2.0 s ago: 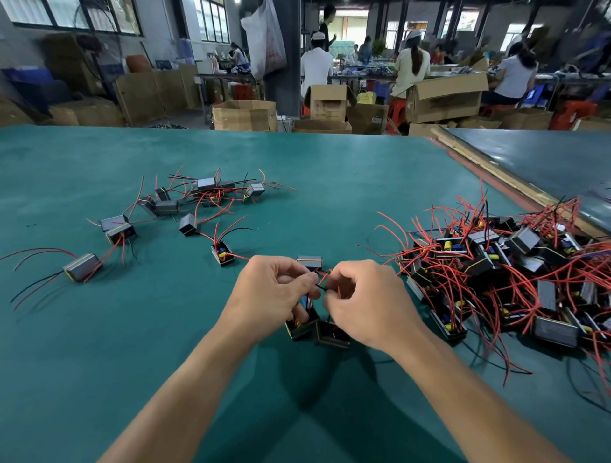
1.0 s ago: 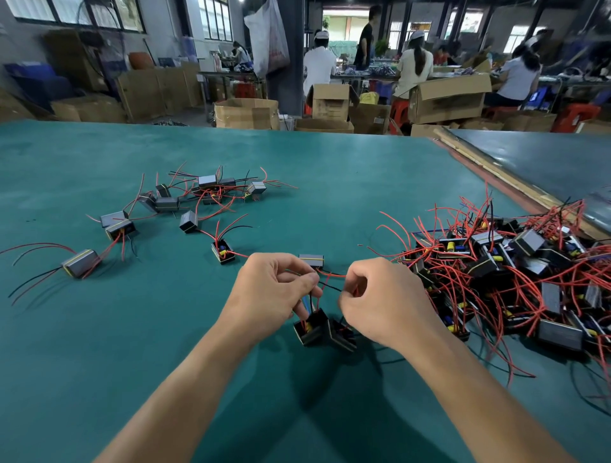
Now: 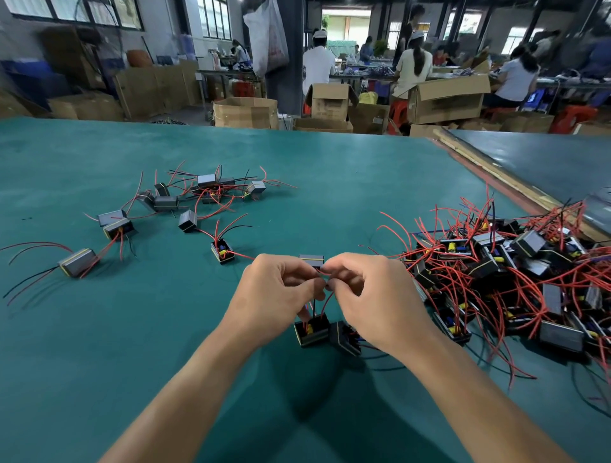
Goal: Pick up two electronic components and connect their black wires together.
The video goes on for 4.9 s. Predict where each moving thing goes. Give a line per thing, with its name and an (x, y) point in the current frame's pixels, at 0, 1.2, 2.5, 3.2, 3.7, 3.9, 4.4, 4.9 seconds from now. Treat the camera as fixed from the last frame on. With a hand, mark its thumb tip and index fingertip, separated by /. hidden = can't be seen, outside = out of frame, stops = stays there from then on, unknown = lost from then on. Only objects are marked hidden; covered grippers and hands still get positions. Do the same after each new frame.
black module with yellow part and wires: (312, 330) (308, 335) (303, 338) stops
black module with long blue and brown wires: (347, 339) (345, 342) (336, 347) stops
left hand: (318, 281)/(322, 287) (323, 282)/(328, 287) (321, 289)/(315, 291) (324, 288)/(319, 292) (335, 301)/(330, 305) (335, 307)/(331, 313) (321, 293)/(318, 293) (340, 307)/(339, 304)
right hand: (332, 280)/(319, 275) (333, 286)/(319, 280) (326, 293)/(325, 279) (330, 283)/(329, 286) (328, 282)/(325, 288) (331, 283)/(334, 292) (327, 279)/(330, 286) (322, 284)/(321, 287)

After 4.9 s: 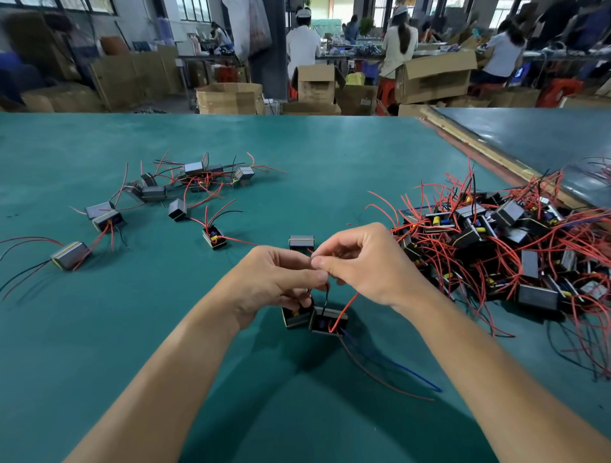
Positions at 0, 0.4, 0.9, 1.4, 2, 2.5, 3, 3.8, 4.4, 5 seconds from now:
left hand: (331, 282)/(330, 279) (322, 281)/(324, 280) (318, 279)/(319, 278) (319, 279)/(321, 279) (324, 278)/(325, 280) (309, 275)/(316, 278) (314, 277)/(318, 280) (308, 275)/(314, 276) (322, 277)/(329, 285) (308, 268)/(314, 277)
right hand: (313, 262)/(312, 264) (325, 265)/(316, 267) (320, 263)/(321, 265) (318, 268)/(317, 274) (332, 272)/(334, 281) (318, 271)/(312, 273) (322, 270)/(328, 281) (313, 271)/(315, 273) (329, 273)/(337, 280) (320, 262)/(318, 260)

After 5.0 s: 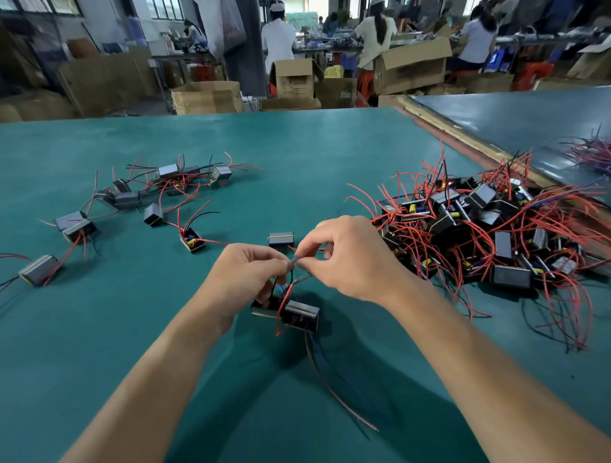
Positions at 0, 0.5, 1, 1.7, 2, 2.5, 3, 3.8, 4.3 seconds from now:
black module with yellow part and wires: (267, 308) (267, 309) (267, 312) (268, 317) (267, 320) (281, 300) (272, 308) stops
black module with long blue and brown wires: (301, 316) (299, 317) (301, 316) (307, 322) (307, 324) (310, 316) (312, 314) stops
left hand: (285, 266)/(291, 275) (292, 269)/(292, 278) (296, 266)/(299, 277) (289, 280)/(296, 281) (295, 283)/(299, 287) (289, 261)/(292, 269) (282, 252)/(278, 262) stops
right hand: (296, 260)/(294, 257) (299, 266)/(300, 268) (308, 267)/(311, 274) (293, 274)/(293, 275) (297, 280)/(302, 283) (296, 251)/(301, 252) (284, 266)/(294, 279) (279, 277)/(284, 289) (321, 225)/(326, 230)

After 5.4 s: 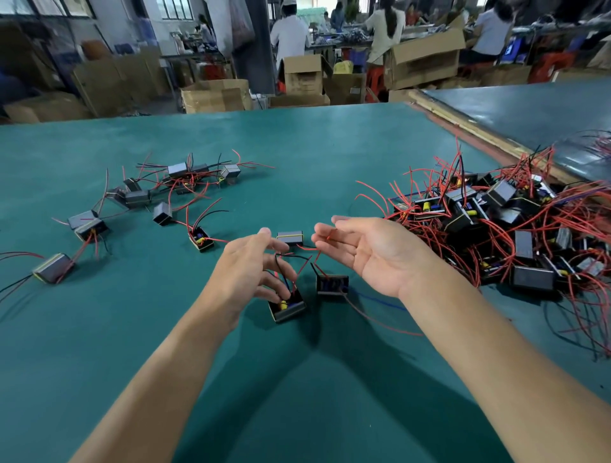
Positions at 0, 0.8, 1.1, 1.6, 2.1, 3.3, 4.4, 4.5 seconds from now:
black module with long blue and brown wires: (332, 286) (331, 293) (333, 298) (331, 308) (330, 308) (330, 313) (337, 308) (337, 307)
left hand: (265, 228)/(288, 251) (280, 246)/(287, 252) (289, 249)/(287, 249) (290, 248)/(287, 254) (288, 248)/(280, 256) (287, 251)/(296, 264) (313, 264)/(296, 279) (312, 264)/(296, 275)
right hand: (331, 225)/(328, 219) (339, 243)/(320, 246) (324, 287)/(324, 277) (318, 301)/(321, 302) (312, 257)/(317, 263) (309, 253)/(315, 264) (320, 229)/(325, 235) (325, 229)/(326, 235)

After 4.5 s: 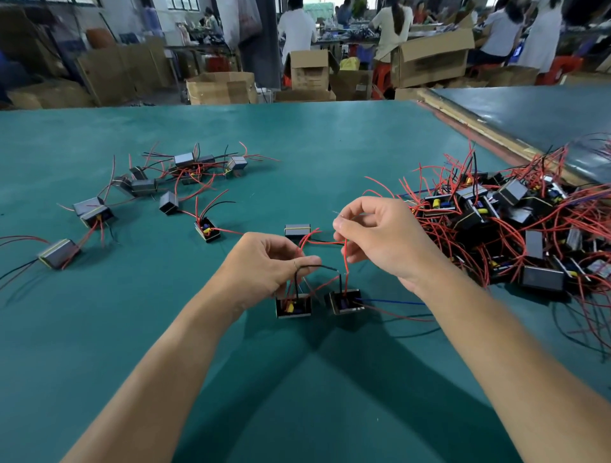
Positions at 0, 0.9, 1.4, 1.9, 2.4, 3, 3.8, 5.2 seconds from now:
black module with yellow part and wires: (293, 305) (297, 304) (306, 305) (308, 301) (306, 302) (304, 310) stops
left hand: (322, 258)/(306, 268) (309, 254)/(309, 249) (315, 246)/(316, 247) (312, 239)/(313, 246) (311, 244)/(318, 253) (318, 252)/(321, 259) (321, 259)/(319, 262) (326, 259)/(316, 260)
right hand: (335, 223)/(337, 229) (330, 224)/(331, 234) (319, 243)/(323, 246) (317, 244)/(313, 249) (314, 249)/(314, 240) (320, 246)/(307, 247) (325, 249)/(312, 250) (321, 252)/(323, 263)

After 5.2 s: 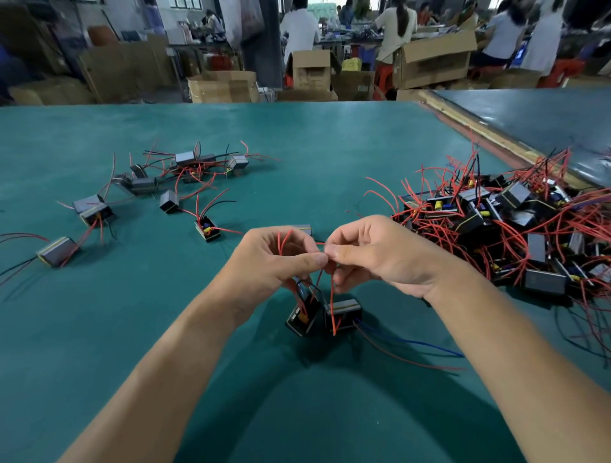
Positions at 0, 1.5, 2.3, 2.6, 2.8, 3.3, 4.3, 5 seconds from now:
black module with yellow part and wires: (305, 314) (297, 329) (304, 322) (302, 320) (303, 320) (303, 319) (294, 315) (306, 318)
left hand: (328, 260)/(318, 261) (325, 277)/(323, 279) (320, 266)/(320, 271) (324, 264)/(323, 271) (328, 267)/(322, 272) (322, 270)/(327, 273) (313, 266)/(316, 274) (324, 263)/(330, 265)
right hand: (323, 253)/(324, 265) (321, 263)/(319, 266) (313, 246)/(331, 258) (318, 247)/(330, 266) (323, 250)/(329, 266) (321, 250)/(324, 260) (313, 246)/(329, 268) (317, 241)/(318, 250)

